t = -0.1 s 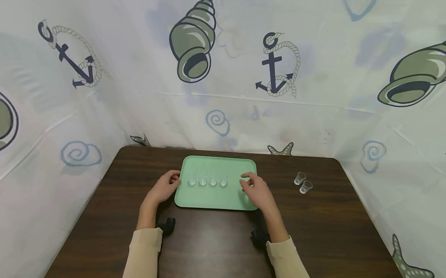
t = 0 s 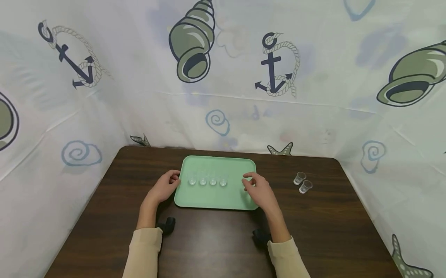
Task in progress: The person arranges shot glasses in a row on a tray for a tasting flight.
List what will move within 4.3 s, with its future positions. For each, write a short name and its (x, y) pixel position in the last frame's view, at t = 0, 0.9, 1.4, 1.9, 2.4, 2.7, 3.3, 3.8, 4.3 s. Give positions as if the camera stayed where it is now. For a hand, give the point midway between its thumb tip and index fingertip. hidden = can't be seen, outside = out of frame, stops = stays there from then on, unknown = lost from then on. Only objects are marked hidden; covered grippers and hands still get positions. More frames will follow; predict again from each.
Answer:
clear shot glass: (305, 187) (305, 187) (305, 187) (306, 187) (306, 187) (305, 187) (301, 185) (293, 181) (278, 178)
right hand: (237, 178) (293, 172) (307, 180) (302, 184) (300, 185) (300, 184) (298, 182) (289, 177) (275, 173)

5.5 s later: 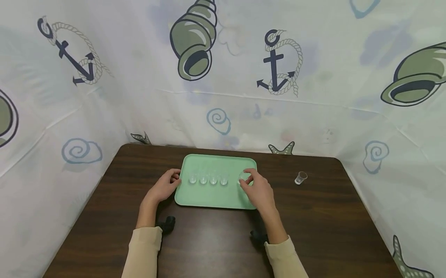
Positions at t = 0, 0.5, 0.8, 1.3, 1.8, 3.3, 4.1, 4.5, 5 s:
clear shot glass: (245, 178) (240, 178) (239, 177) (236, 178) stops
right hand: (236, 175) (231, 176) (230, 175) (228, 175) (232, 173) (291, 170) (293, 173) stops

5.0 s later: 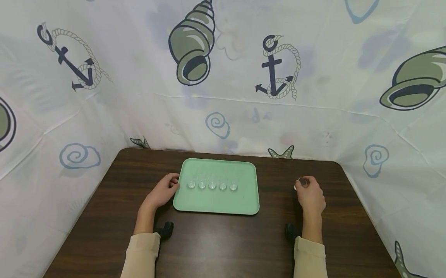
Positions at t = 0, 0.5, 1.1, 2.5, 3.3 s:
clear shot glass: (300, 183) (298, 182) (289, 179) (261, 176) (249, 180)
right hand: (295, 180) (295, 177) (286, 173) (252, 172) (239, 178)

